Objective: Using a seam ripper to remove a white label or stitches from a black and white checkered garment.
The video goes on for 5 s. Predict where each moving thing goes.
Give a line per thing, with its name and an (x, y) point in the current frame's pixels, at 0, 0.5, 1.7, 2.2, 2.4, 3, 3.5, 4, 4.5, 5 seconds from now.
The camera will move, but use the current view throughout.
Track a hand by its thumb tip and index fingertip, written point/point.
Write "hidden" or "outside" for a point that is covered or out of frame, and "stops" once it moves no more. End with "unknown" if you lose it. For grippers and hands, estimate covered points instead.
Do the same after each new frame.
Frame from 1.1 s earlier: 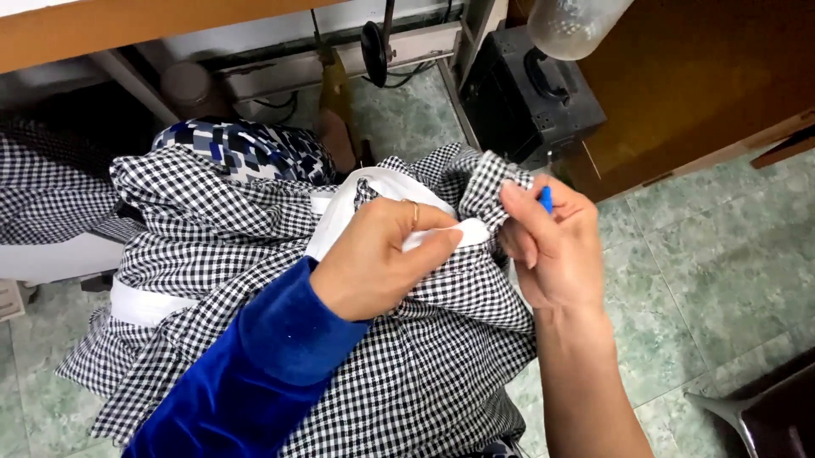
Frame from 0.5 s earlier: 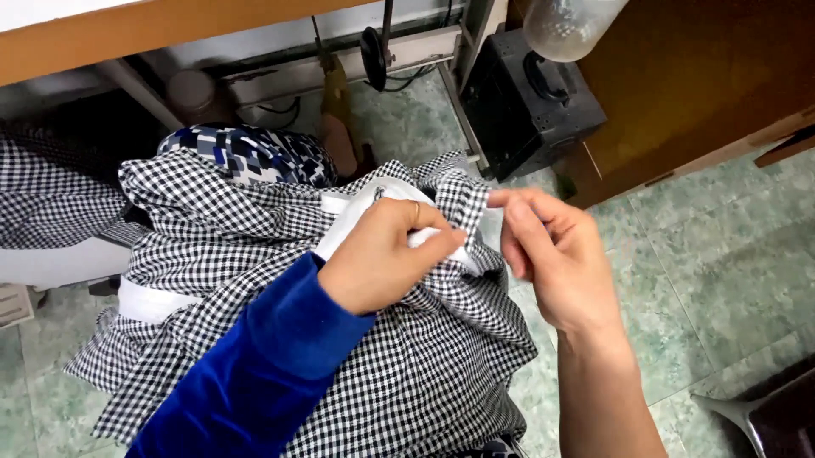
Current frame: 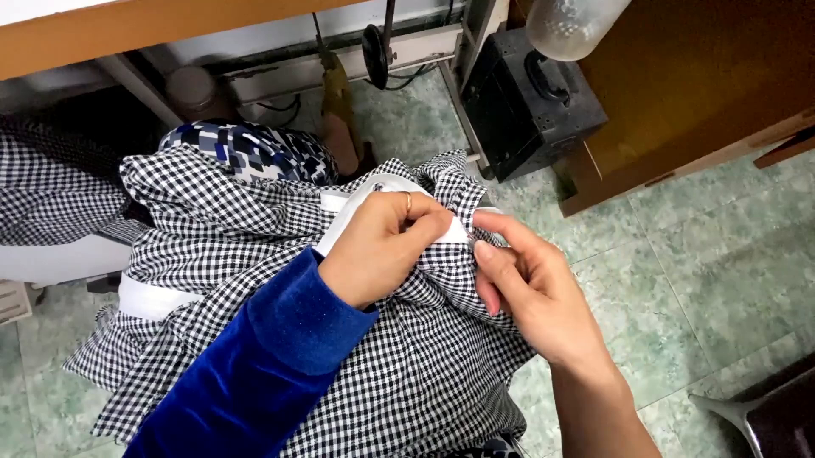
left hand: (447, 216)/(437, 247) (451, 222)/(461, 236) (430, 213)/(454, 222) (431, 214)/(454, 218) (429, 216)/(453, 219) (432, 215)/(453, 220) (452, 237)/(456, 239) (435, 231)/(446, 235) (444, 216)/(459, 219) (442, 220)/(460, 222)
right hand: (482, 250)/(461, 222) (481, 243)/(465, 231) (490, 240)/(475, 220) (474, 242)/(459, 219) (476, 242)/(458, 219) (475, 237)/(460, 217) (462, 223)/(455, 237) (511, 178)/(515, 203) (487, 234)/(466, 209) (480, 239)/(462, 214)

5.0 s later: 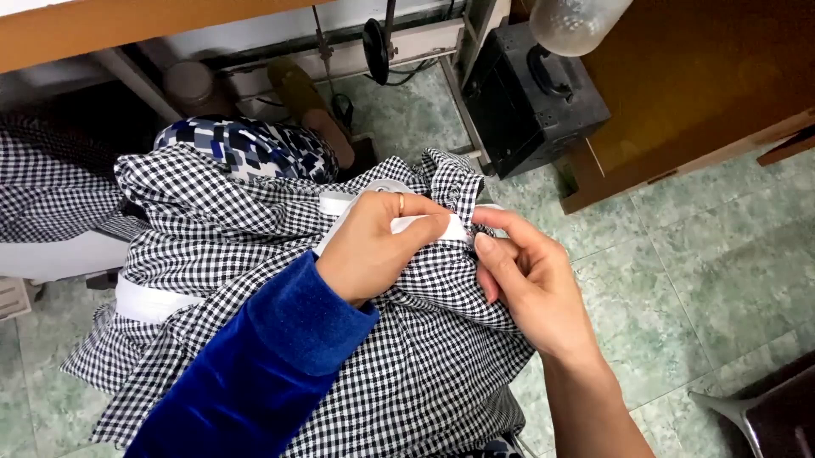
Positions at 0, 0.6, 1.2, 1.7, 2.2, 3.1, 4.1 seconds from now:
black and white checkered garment: (391, 324) (391, 329) (411, 349) (396, 329) stops
blue seam ripper: hidden hidden (605, 201) (549, 202) hidden hidden hidden
left hand: (443, 221)/(462, 223) (458, 242)/(476, 246) (448, 225)/(427, 219) (475, 236)/(471, 237) (451, 213)/(469, 231) (445, 219)/(468, 231) (453, 231)/(468, 239)
right hand: (483, 241)/(464, 214) (472, 206)/(466, 232) (553, 189)/(575, 222) (516, 183)/(513, 206) (485, 239)/(463, 210) (485, 239)/(463, 217) (516, 197)/(485, 193)

